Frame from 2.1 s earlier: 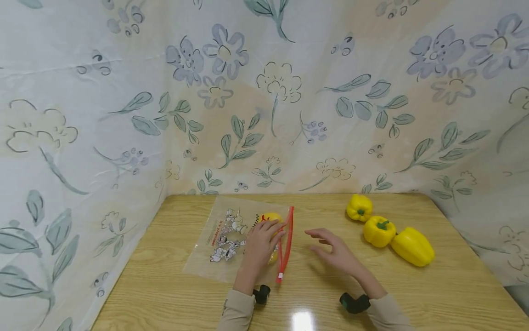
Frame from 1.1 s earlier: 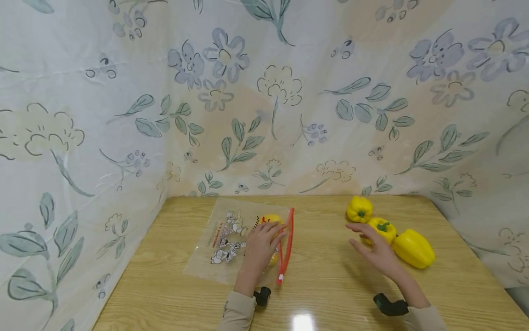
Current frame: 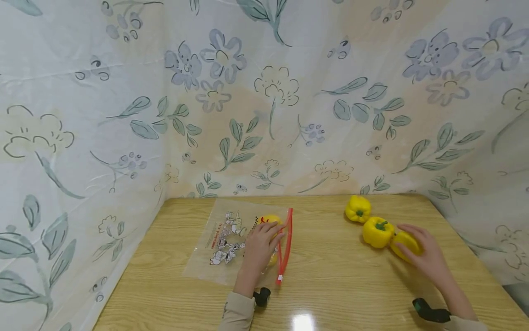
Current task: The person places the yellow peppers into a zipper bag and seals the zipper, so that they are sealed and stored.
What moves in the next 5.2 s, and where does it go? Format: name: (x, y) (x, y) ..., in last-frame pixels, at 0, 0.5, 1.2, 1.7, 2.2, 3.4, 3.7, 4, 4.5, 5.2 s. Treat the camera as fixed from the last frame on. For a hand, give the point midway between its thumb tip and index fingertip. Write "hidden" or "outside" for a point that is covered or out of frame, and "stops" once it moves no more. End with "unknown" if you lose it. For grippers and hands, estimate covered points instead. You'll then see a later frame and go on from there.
long yellow bell pepper: (409, 246) (412, 242) (413, 240) (415, 236) (417, 230) (375, 224) (361, 225) (352, 229) (333, 233) (311, 238)
right hand: (401, 236) (412, 242) (414, 242) (418, 237) (419, 233) (377, 228) (363, 230) (352, 233) (334, 237) (312, 243)

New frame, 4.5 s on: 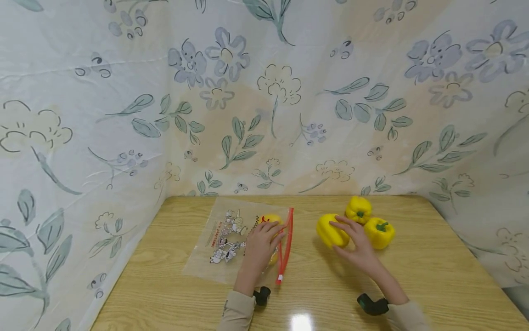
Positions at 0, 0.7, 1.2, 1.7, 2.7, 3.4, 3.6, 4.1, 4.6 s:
long yellow bell pepper: (333, 232) (311, 236) (297, 240) (294, 239) (287, 237) (287, 235) (288, 234) (286, 233) (282, 233)
right hand: (335, 236) (312, 241) (297, 246) (292, 245) (288, 244) (292, 238) (296, 234) stops

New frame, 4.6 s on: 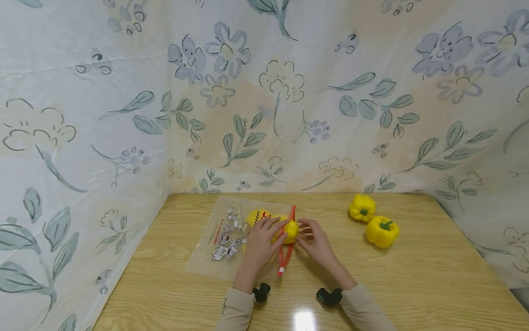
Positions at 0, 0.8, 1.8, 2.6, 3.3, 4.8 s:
right hand: (299, 230) (298, 229) (299, 228) (308, 233) (334, 232) (384, 225)

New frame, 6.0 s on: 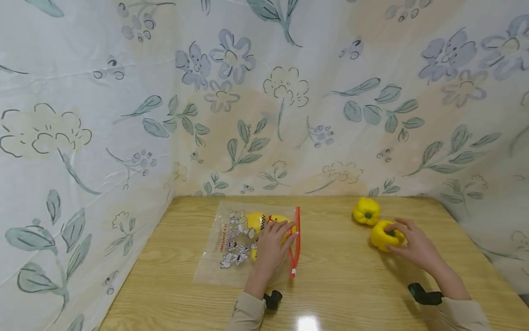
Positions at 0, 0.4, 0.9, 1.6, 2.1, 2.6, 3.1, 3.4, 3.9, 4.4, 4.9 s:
yellow bell pepper with green stem: (386, 235) (386, 238) (379, 238) (357, 232) (337, 231) (322, 235) (312, 237) (306, 239) (303, 242) (296, 246) (292, 250)
right hand: (390, 240) (388, 239) (379, 237) (360, 232) (341, 231) (327, 234) (316, 237) (311, 239) (307, 241) (302, 245) (301, 249)

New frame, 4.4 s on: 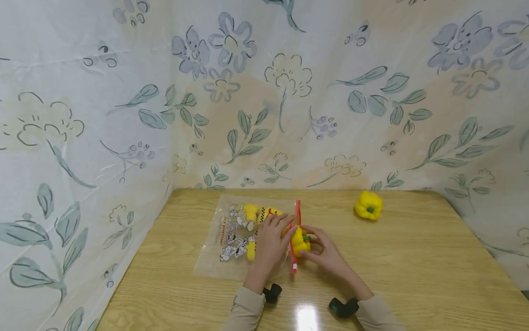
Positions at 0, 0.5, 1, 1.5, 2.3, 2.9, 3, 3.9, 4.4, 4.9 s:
yellow bell pepper with green stem: (298, 240) (292, 244) (289, 246) (288, 248) (280, 248) (277, 248) (277, 248) hidden hidden hidden
right hand: (303, 240) (302, 244) (302, 247) (305, 243) (302, 242) (299, 245) (299, 245) (304, 243) (321, 233) (343, 215)

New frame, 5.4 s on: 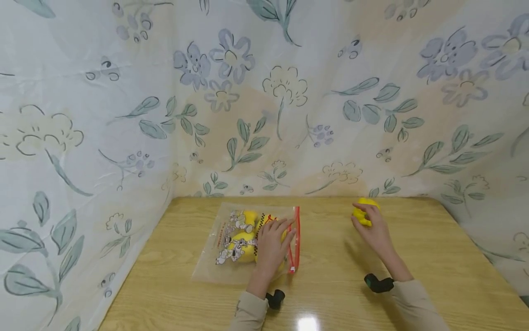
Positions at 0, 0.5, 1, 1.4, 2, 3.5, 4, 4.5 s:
small yellow bell pepper: (366, 211) (366, 212) (366, 212) (366, 213) (365, 213) (341, 219) (328, 225) (317, 229)
right hand: (356, 212) (367, 206) (368, 206) (368, 209) (370, 211) (345, 219) (333, 226) (321, 231)

